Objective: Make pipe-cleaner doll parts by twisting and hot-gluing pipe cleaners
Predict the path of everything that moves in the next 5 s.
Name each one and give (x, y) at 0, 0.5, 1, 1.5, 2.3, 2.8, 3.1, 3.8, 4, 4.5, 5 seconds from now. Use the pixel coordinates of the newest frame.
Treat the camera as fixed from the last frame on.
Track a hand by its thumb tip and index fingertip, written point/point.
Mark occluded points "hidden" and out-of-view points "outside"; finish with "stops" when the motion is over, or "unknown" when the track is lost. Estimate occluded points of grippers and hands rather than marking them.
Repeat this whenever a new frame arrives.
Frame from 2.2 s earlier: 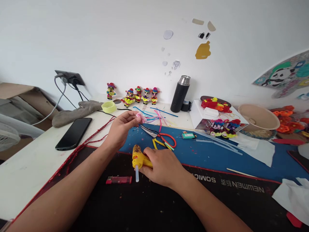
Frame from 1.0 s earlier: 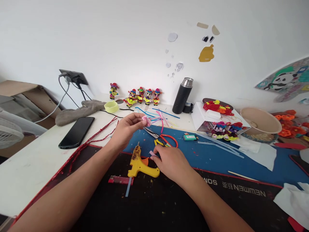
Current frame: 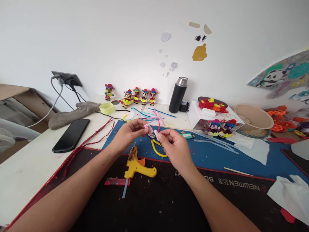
pink pipe-cleaner doll part: (148, 129) (151, 133) (152, 134) stops
left hand: (151, 130)/(149, 127) (155, 136)/(153, 132) (156, 137)/(154, 133) (156, 138)/(154, 134) (157, 139)/(153, 135) (156, 138)/(152, 133) (157, 141)/(156, 134) (155, 133)/(154, 133) (155, 134)/(154, 135) stops

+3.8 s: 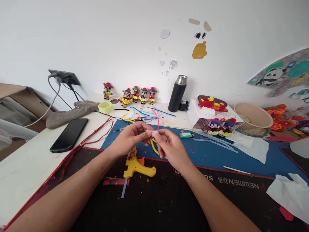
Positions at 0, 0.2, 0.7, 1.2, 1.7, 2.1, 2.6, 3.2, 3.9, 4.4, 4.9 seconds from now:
right hand: (153, 133)/(153, 136) (154, 132)/(154, 138) (154, 134)/(155, 141) (154, 133)/(155, 140) (154, 133)/(154, 137) (154, 133)/(155, 137) (155, 133)/(155, 134) (155, 134)/(156, 137) (154, 135)/(155, 138) (153, 135)/(155, 139) (159, 129)/(162, 136)

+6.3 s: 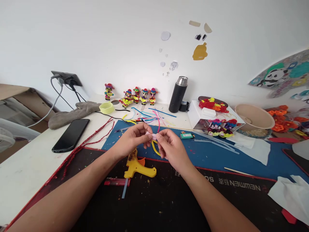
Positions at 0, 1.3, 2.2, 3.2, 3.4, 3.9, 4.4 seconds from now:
left hand: (155, 135)/(151, 134) (154, 133)/(153, 131) (155, 133)/(152, 130) (148, 123)/(149, 129) (147, 123)/(147, 129) (151, 127)/(150, 130) (154, 131)/(154, 132)

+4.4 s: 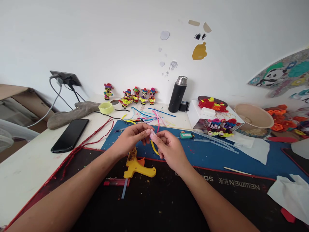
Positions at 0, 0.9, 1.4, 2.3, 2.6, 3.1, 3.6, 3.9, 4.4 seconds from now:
left hand: (153, 131)/(153, 132) (154, 133)/(154, 136) (151, 130)/(151, 134) (153, 133)/(152, 141) (152, 131)/(152, 139) (151, 131)/(151, 140) (155, 134)/(151, 135) stops
right hand: (152, 134)/(155, 140) (152, 134)/(155, 139) (151, 137)/(153, 132) (148, 142)/(150, 132) (147, 143)/(150, 130) (148, 141)/(149, 132) (152, 136)/(151, 133) (152, 136)/(151, 137) (153, 134)/(152, 137)

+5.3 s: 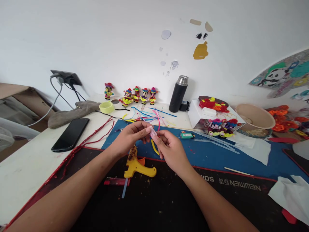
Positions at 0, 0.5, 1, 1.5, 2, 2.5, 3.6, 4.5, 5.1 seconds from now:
left hand: (152, 129)/(152, 130) (152, 130)/(151, 132) (151, 128)/(152, 132) (152, 129)/(153, 130) (152, 129)/(150, 134) (151, 129)/(154, 128) (153, 133)/(154, 131) stops

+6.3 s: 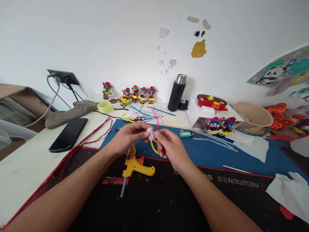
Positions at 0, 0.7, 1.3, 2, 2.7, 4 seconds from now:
pink pipe-cleaner doll part: (151, 133) (149, 132) (150, 133) (141, 123) (143, 130) hidden
left hand: (151, 134)/(153, 131) (151, 133)/(152, 131) (150, 132)/(151, 131) (142, 125)/(140, 122) (147, 129)/(143, 131) (146, 140)/(140, 140)
right hand: (154, 131)/(155, 137) (153, 132)/(155, 138) (153, 133)/(154, 137) (166, 124)/(167, 128) (161, 127)/(163, 132) (157, 130)/(158, 136)

